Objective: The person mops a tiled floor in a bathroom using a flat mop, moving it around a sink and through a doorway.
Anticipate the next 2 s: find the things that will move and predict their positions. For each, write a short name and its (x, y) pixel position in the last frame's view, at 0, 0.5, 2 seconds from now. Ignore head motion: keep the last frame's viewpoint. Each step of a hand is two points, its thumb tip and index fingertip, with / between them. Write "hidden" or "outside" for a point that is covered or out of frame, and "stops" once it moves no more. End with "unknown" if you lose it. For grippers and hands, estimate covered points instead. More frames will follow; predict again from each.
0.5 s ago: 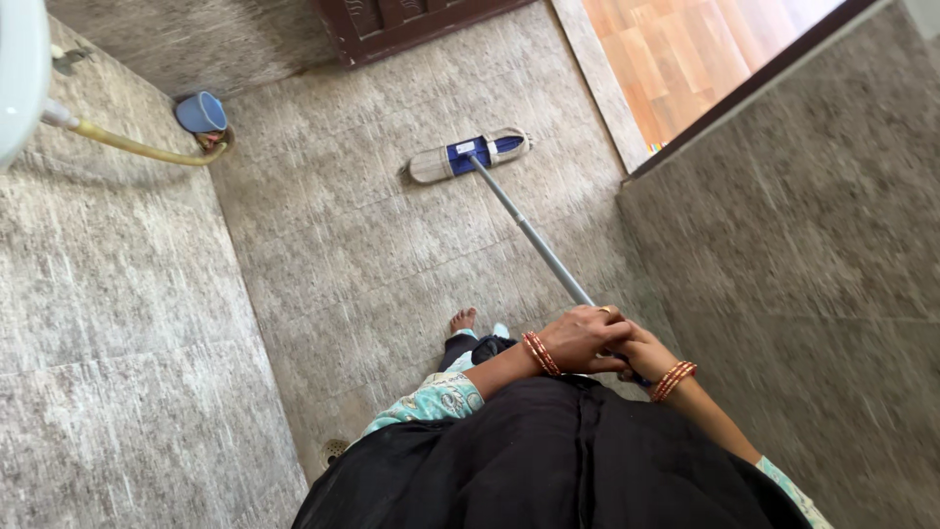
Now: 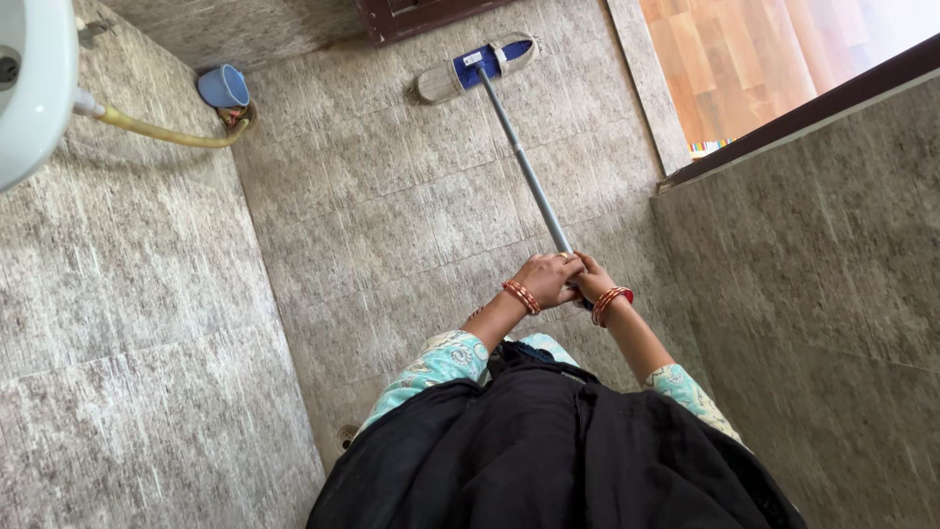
blue and white flat mop with grey handle: (515, 144) (570, 239) (575, 257)
left hand: (579, 298)/(578, 271) (689, 399)/(690, 366) (716, 457)/(720, 425)
right hand: (569, 274)/(571, 253) (673, 357)/(666, 359) (683, 409)/(681, 410)

